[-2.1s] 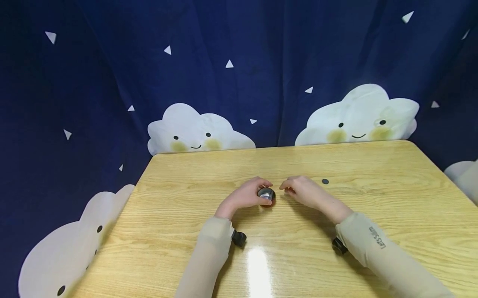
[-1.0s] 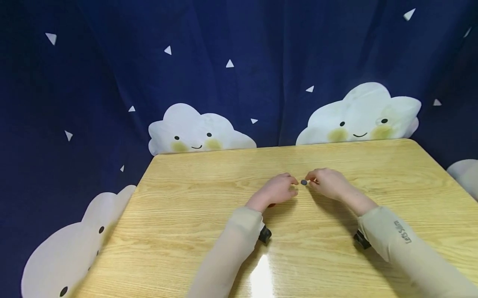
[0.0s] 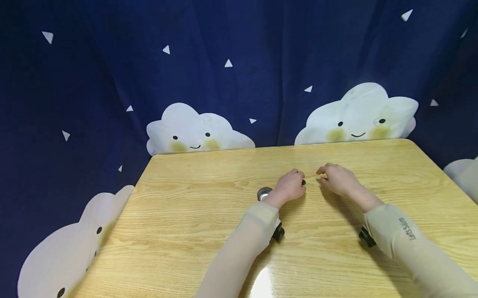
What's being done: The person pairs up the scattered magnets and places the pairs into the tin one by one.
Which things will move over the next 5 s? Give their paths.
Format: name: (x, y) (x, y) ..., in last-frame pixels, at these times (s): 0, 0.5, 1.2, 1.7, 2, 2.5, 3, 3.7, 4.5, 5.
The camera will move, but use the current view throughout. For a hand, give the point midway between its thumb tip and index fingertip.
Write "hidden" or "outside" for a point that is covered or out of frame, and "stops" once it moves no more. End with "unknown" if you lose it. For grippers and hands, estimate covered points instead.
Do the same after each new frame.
small dark round magnet: hidden (324, 180) (324, 180) (322, 183) (320, 184) (318, 185) (316, 185) (315, 186) stops
right hand: (321, 177) (327, 177) (327, 182) (325, 184) (324, 185) (320, 186) (319, 187) (317, 187) stops

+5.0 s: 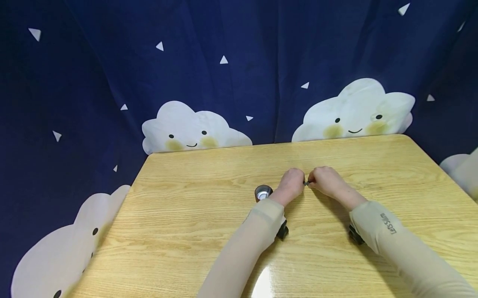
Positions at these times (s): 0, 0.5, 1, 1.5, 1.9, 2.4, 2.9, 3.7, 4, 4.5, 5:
left hand: (303, 184) (303, 184) (302, 183) (301, 179) (294, 176) (287, 180) (278, 189) (268, 195) stops

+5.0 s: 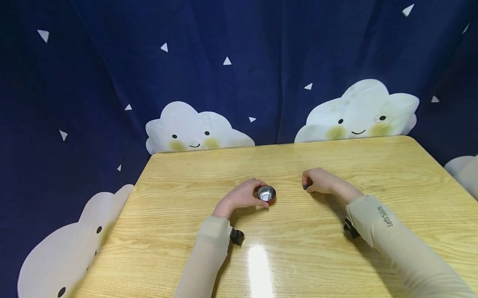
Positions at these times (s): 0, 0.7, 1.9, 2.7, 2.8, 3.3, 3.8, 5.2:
small dark round magnet: (307, 186) (306, 188) (285, 183) (271, 187) (270, 187) hidden hidden hidden
small dark round magnet: (305, 187) (304, 189) (283, 184) (269, 188) (268, 188) hidden hidden hidden
right hand: (308, 188) (307, 190) (287, 186) (274, 188) (272, 189) (268, 190) stops

